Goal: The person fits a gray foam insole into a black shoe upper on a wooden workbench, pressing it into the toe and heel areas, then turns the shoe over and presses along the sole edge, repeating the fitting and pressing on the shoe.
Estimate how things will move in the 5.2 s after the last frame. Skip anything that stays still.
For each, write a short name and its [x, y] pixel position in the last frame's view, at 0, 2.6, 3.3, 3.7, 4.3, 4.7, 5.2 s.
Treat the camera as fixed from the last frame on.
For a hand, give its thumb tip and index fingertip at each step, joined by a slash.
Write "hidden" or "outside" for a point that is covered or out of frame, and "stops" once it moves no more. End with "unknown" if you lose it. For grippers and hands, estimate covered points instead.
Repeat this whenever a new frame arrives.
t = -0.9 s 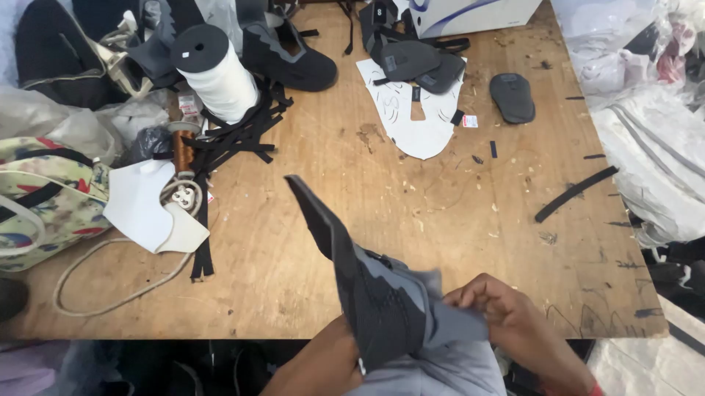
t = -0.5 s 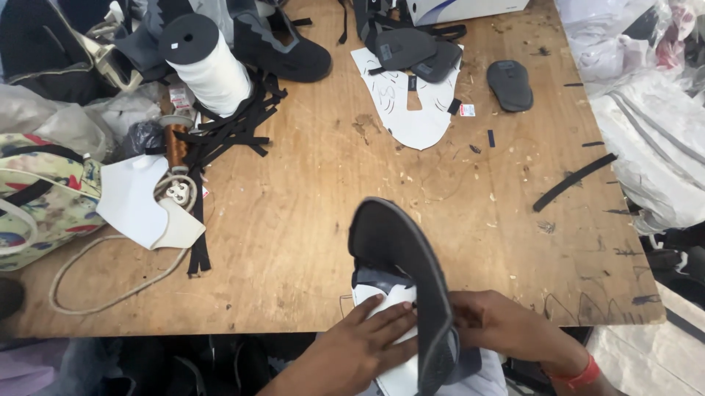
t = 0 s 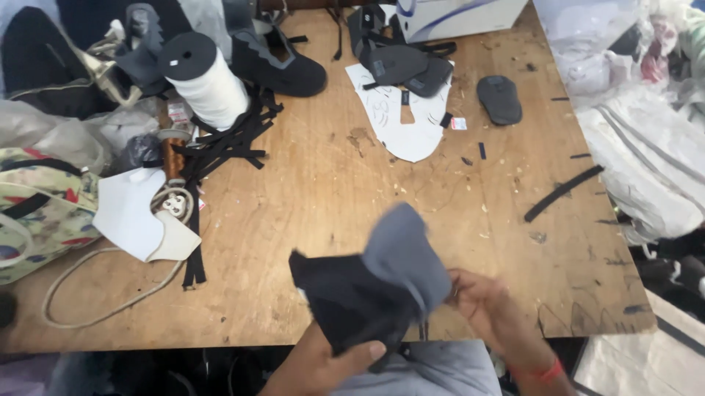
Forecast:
black and gray shoe upper: [372, 288] [360, 207] [371, 207] [369, 206] [389, 188] [383, 209] [386, 230]
right hand: [497, 272]/[435, 267] [378, 229]/[377, 220] [392, 222]/[393, 223] [383, 224]/[383, 219] [382, 200]/[381, 196] [390, 228]/[390, 230] [387, 238]/[377, 221]

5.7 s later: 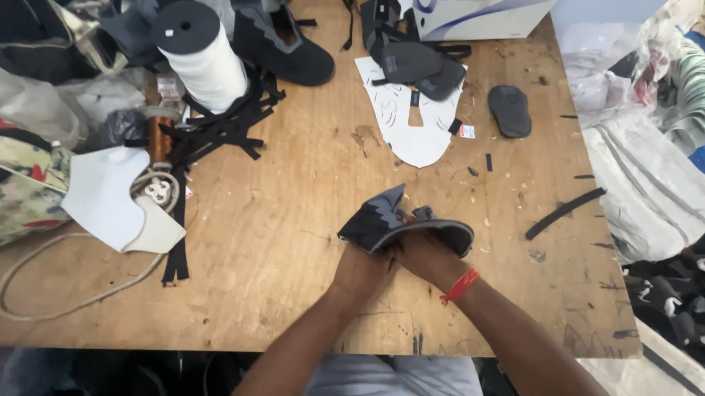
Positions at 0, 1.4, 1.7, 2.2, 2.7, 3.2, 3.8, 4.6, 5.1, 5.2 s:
black and gray shoe upper: [399, 225] [376, 236] [379, 214] [392, 242] [390, 227] [396, 228] [347, 231] [352, 236] [359, 233] [358, 226]
left hand: [402, 250]/[404, 224] [368, 250]/[370, 234] [378, 227]/[379, 221] [395, 264]/[398, 238] [370, 280]/[377, 270] [390, 269]/[389, 260] [346, 246]/[357, 228] [363, 248]/[374, 222] [373, 233]/[379, 213] [372, 237]/[373, 223]
right hand: [395, 249]/[389, 227] [394, 265]/[380, 233] [395, 252]/[387, 230] [401, 262]/[381, 231] [395, 239]/[395, 222] [417, 245]/[403, 233] [376, 253]/[376, 234] [387, 250]/[372, 230] [389, 249]/[379, 233] [392, 251]/[383, 239]

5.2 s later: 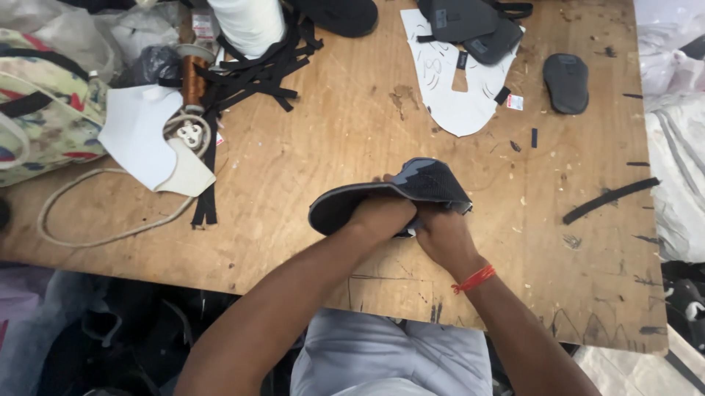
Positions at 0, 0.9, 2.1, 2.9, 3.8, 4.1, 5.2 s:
black and gray shoe upper: [391, 195] [393, 210] [395, 217] [382, 179] [427, 205] [429, 201] [423, 207]
left hand: [404, 208]/[407, 194] [401, 228]/[407, 202] [400, 263]/[404, 239] [394, 223]/[372, 185] [385, 219]/[394, 196] [389, 218]/[382, 210] [377, 240]/[376, 223]
right hand: [423, 223]/[416, 211] [409, 245]/[414, 225] [400, 238]/[392, 216] [414, 236]/[410, 236] [419, 223]/[407, 203] [392, 224]/[401, 192] [429, 216]/[415, 194]

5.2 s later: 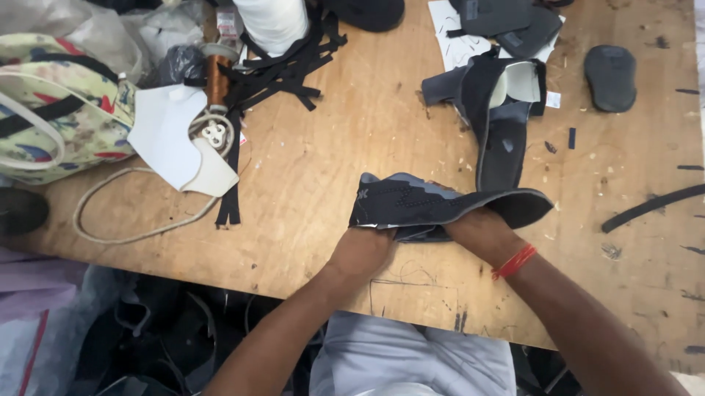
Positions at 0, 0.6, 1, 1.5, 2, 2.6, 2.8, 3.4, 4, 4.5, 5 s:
black and gray shoe upper: [438, 207] [443, 210] [437, 225] [445, 208] [435, 213] [428, 226] [426, 226] [432, 222] [452, 219] [471, 224] [415, 230]
left hand: [390, 241]/[388, 223] [409, 264]/[405, 229] [415, 274]/[400, 238] [425, 286]/[415, 230] [429, 302]/[416, 243] [372, 234]/[365, 200] [361, 214]/[361, 183] [363, 235]/[356, 205] [381, 239]/[364, 192] [421, 251]/[400, 199] [379, 314]/[375, 236]
right hand: [444, 216]/[430, 193] [425, 258]/[419, 214] [420, 289]/[413, 249] [439, 220]/[418, 203] [417, 230]/[412, 211] [373, 282]/[372, 242] [370, 282]/[375, 225] [399, 243]/[389, 231] [394, 276]/[409, 227] [411, 267]/[417, 230] [409, 290]/[404, 257]

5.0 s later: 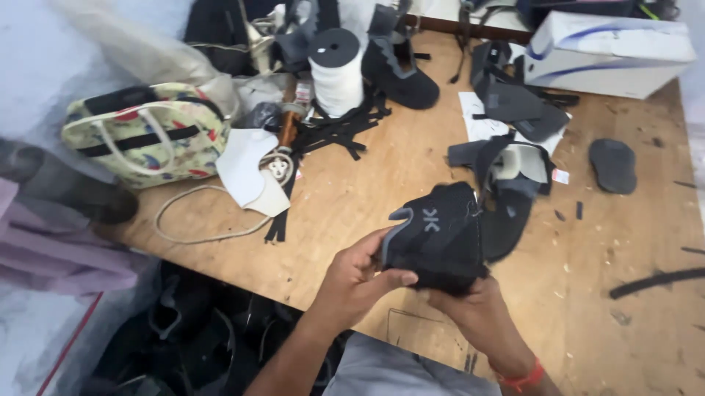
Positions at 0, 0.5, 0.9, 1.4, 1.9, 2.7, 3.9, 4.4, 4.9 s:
black and gray shoe upper: [504, 185] [504, 185] [504, 185] [454, 218] [460, 318] [478, 333] [440, 227] [454, 219] [451, 227]
left hand: [407, 283]/[409, 229] [415, 293]/[411, 257] [246, 361]/[237, 324] [426, 294]/[428, 239] [424, 339]/[425, 293] [430, 281]/[425, 258] [429, 256]/[436, 229] [424, 246]/[433, 225] [427, 257]/[429, 240]
right hand: [428, 296]/[427, 268] [458, 271]/[447, 245] [439, 235]/[478, 208] [498, 260]/[492, 254] [490, 313]/[486, 274] [519, 324]/[507, 285] [425, 277]/[414, 262] [453, 243]/[450, 220] [453, 236]/[458, 231]

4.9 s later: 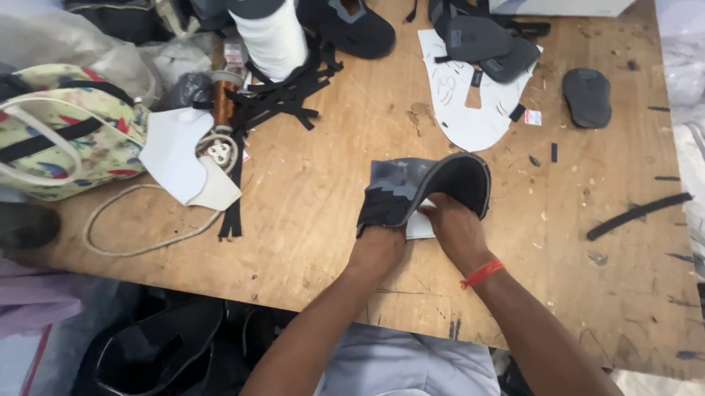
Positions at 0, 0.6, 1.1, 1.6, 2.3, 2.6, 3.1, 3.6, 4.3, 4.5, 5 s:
black and gray shoe upper: [421, 192] [401, 168] [430, 173] [418, 211] [427, 204] [402, 195] [411, 189] [396, 228] [394, 221] [404, 222] [421, 201]
left hand: [398, 234]/[399, 215] [422, 231]/[410, 208] [415, 232]/[410, 210] [422, 221]/[425, 202] [419, 237]/[415, 235] [386, 223]/[389, 198] [386, 222]/[394, 218] [366, 279]/[369, 268] [385, 257]/[392, 228] [388, 255]/[397, 228] [406, 224]/[413, 215]
right hand: [424, 209]/[429, 202] [400, 196]/[401, 196] [416, 200]/[417, 195] [424, 220]/[417, 212] [425, 231]/[423, 220] [427, 247]/[419, 231] [426, 246]/[417, 218] [414, 249]/[405, 226] [414, 251]/[405, 225] [421, 255]/[409, 224] [427, 240]/[424, 208]

